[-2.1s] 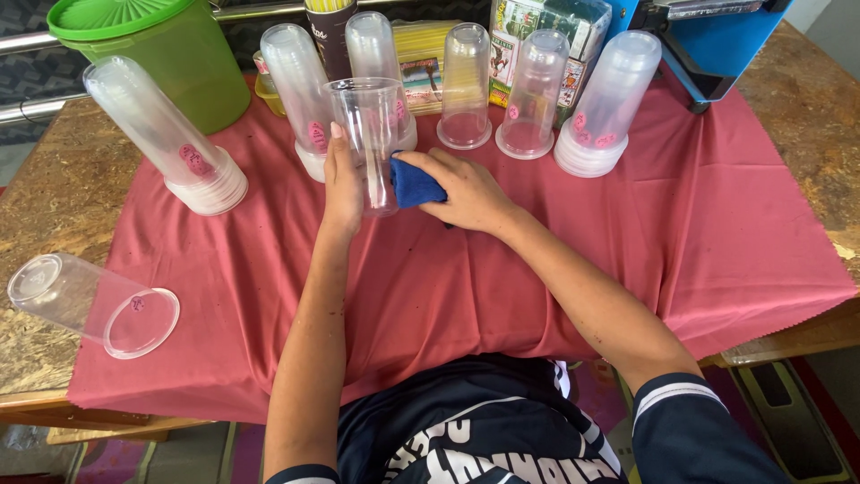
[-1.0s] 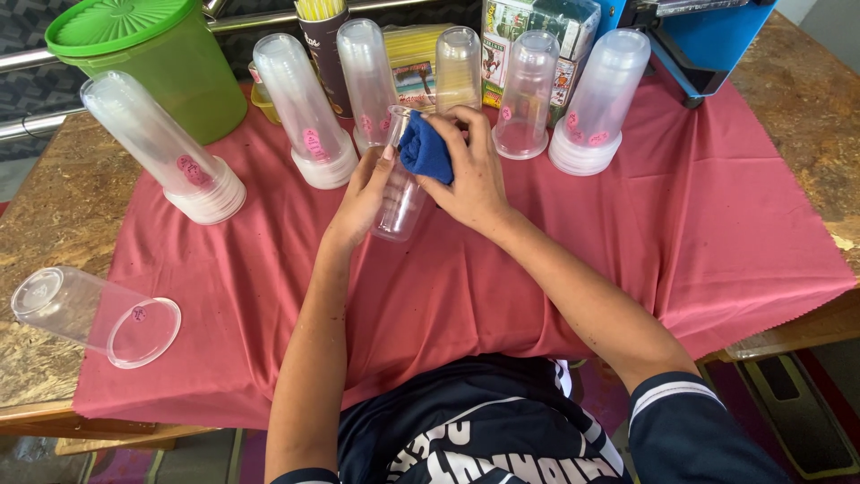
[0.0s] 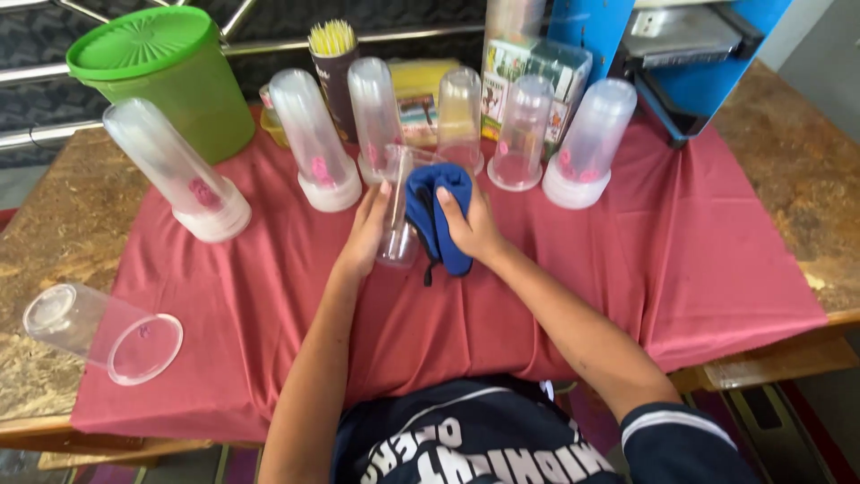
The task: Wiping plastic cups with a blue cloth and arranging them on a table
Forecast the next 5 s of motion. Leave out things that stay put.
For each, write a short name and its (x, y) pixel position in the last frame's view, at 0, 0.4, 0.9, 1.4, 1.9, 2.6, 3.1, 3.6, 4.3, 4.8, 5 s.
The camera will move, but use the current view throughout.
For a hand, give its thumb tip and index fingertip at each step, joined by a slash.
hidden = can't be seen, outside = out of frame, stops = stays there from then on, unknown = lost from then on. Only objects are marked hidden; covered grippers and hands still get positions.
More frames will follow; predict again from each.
clear plastic cup: (406, 204) (413, 210) (413, 206) (401, 197) (396, 190) (379, 177) (388, 186) (391, 182) (398, 190) (403, 191) (416, 196)
blue cloth: (439, 212) (432, 216) (433, 199) (436, 196) (429, 196) (418, 196) (427, 182) (419, 194) (421, 222) (423, 206) (437, 168)
left hand: (401, 176)/(397, 174) (409, 183)/(397, 181) (410, 195)/(399, 178) (406, 203)/(388, 177) (397, 190)/(400, 171) (338, 164)/(385, 153) (365, 176)/(395, 179) (379, 166)/(359, 171) (385, 180)/(389, 183) (396, 177)/(393, 176) (398, 173)/(404, 171)
right hand: (444, 188)/(445, 165) (420, 204)/(430, 172) (407, 230)/(444, 172) (421, 213)/(437, 173) (411, 208)/(427, 177) (412, 230)/(429, 167) (428, 196)/(432, 165) (438, 201)/(417, 184) (441, 210)/(420, 212) (442, 202)/(421, 192) (455, 187)/(442, 143)

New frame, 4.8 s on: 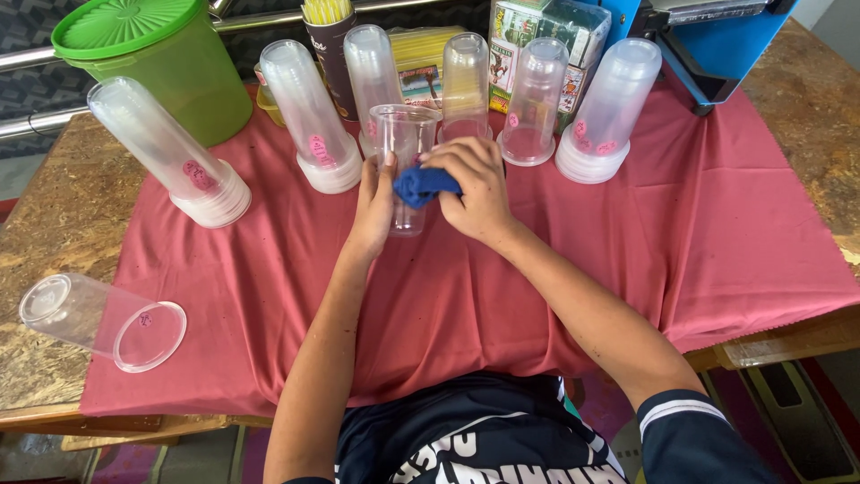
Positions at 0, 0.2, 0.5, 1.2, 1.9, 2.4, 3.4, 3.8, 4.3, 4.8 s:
clear plastic cup: (404, 168) (418, 175) (412, 172) (386, 159) (382, 154) (407, 170) (408, 159) (406, 154) stops
blue cloth: (426, 186) (441, 142) (428, 145) (412, 195) (411, 207) (428, 169) (423, 163) (420, 166) stops
left hand: (396, 153)/(394, 152) (397, 149)/(405, 146) (397, 149)/(404, 146) (351, 146)/(361, 138) (350, 151)/(382, 141) (382, 150)/(402, 152) (363, 148)/(382, 136) (355, 148)/(373, 133) stops
right hand: (447, 181)/(424, 170) (461, 163)/(447, 114) (450, 171)/(427, 119) (439, 201)/(397, 178) (433, 207)/(397, 190) (450, 178)/(419, 142) (441, 176)/(417, 137) (440, 179)/(414, 143) stops

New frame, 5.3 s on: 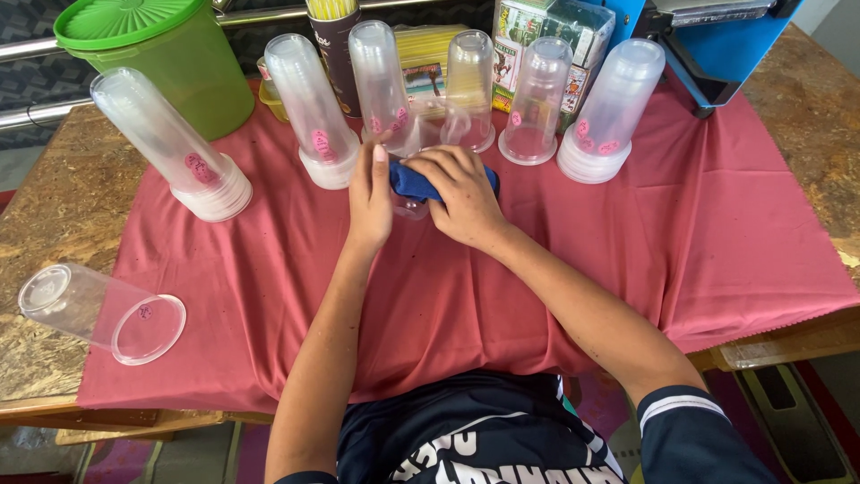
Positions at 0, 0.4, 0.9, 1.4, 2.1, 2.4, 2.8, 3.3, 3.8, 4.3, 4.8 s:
blue cloth: (418, 181) (422, 178) (447, 144) (440, 145) (416, 170) (428, 157) (457, 134) (437, 155) (421, 178) (435, 156) (465, 132)
left hand: (381, 148)/(391, 128) (389, 150)/(394, 140) (437, 190)/(408, 154) (440, 193)/(413, 157) (438, 212)/(413, 169) (443, 210)/(411, 160) stops
right hand: (434, 191)/(405, 163) (436, 189)/(409, 160) (463, 164)/(448, 117) (453, 166)/(444, 119) (430, 189)/(419, 148) (440, 175)/(432, 135) (466, 152)/(466, 115) (447, 171)/(439, 136) (432, 192)/(416, 160) (448, 171)/(436, 140) (475, 149)/(469, 118)

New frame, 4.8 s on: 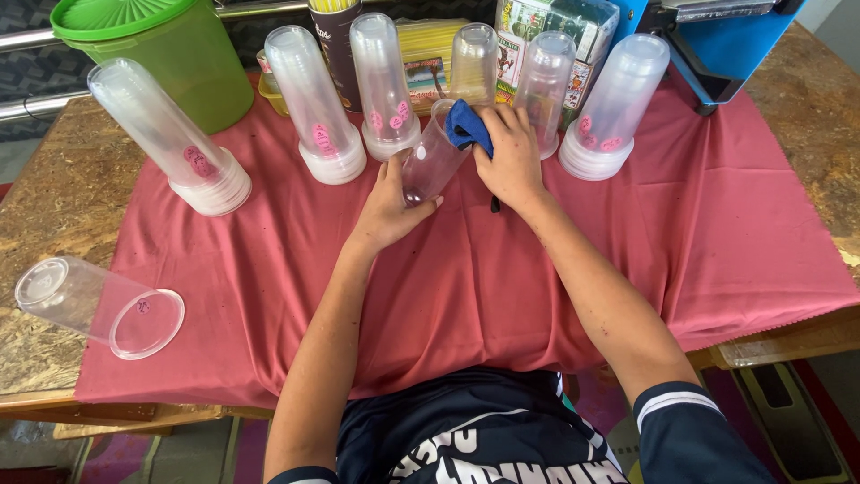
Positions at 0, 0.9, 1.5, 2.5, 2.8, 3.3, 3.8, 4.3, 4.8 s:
clear plastic cup: (435, 153) (433, 151) (433, 153) (432, 151) (434, 149) (436, 141) (435, 130) (401, 114) (410, 131)
blue cloth: (468, 128) (427, 177) (455, 138) (446, 148) (424, 174) (429, 160) (487, 104) (437, 148) (466, 123)
left hand: (443, 207)/(415, 152) (438, 206)/(411, 157) (442, 204)/(412, 152) (441, 203)/(411, 153) (438, 205)/(410, 157) (449, 192)/(419, 149) (408, 155)/(427, 146) (372, 147)/(415, 143) (438, 187)/(400, 134)
right hand: (477, 145)/(472, 114) (437, 191)/(421, 161) (468, 154)/(457, 121) (457, 164)/(447, 130) (435, 188)/(420, 155) (441, 177)/(425, 141) (495, 128)/(500, 82) (446, 170)/(443, 129) (472, 142)/(477, 100)

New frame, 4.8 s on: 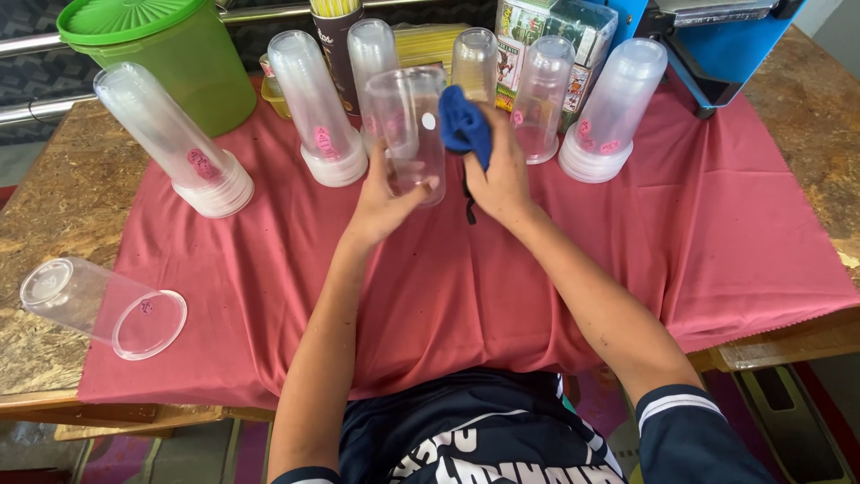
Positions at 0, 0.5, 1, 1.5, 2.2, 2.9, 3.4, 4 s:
clear plastic cup: (410, 134) (416, 140) (412, 141) (409, 141) (400, 143) (401, 154) (406, 160) (414, 171)
blue cloth: (465, 126) (479, 115) (459, 137) (453, 151) (438, 156) (438, 146) (446, 138) (445, 140)
left hand: (437, 190)/(400, 137) (416, 193)/(383, 135) (428, 174)/(376, 139) (429, 179)/(373, 135) (403, 179)/(369, 129) (406, 182)/(380, 132) (418, 189)/(392, 135) (424, 198)/(407, 141)
right hand: (471, 145)/(476, 104) (490, 141)/(495, 94) (471, 132)/(468, 92) (457, 146)/(447, 105) (428, 172)/(426, 140) (431, 169)/(427, 133) (444, 158)/(433, 125) (447, 160)/(441, 125)

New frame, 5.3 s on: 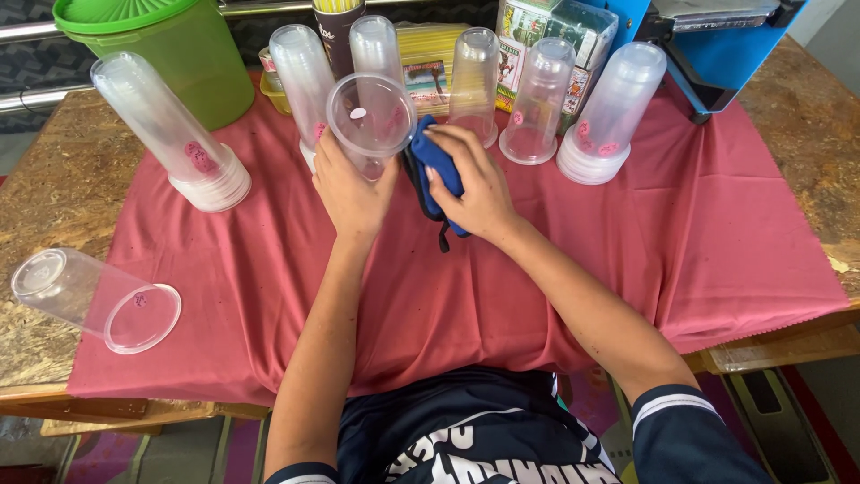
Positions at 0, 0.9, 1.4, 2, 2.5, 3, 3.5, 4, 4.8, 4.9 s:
clear plastic cup: (370, 126) (374, 123) (362, 138) (314, 137) (320, 137) stops
blue cloth: (434, 171) (457, 132) (428, 168) (423, 173) (417, 190) (415, 195) (413, 198) (420, 187) (414, 191) (420, 187)
left hand: (394, 158)/(337, 124) (414, 152)/(352, 123) (365, 128)/(363, 129) (300, 135)/(327, 131) (303, 137)/(321, 129) (317, 137)/(329, 132) (318, 134)/(329, 133) (312, 139)/(331, 130) (322, 134)/(330, 126) (325, 133)/(331, 123)
right hand: (427, 165)/(425, 132) (475, 128)/(477, 100) (408, 191)/(426, 123) (424, 189)/(420, 142) (419, 188)/(406, 169) (415, 192)/(407, 181) (415, 199)/(406, 186) (422, 188)/(412, 169) (415, 194)/(404, 178) (417, 187)/(408, 165)

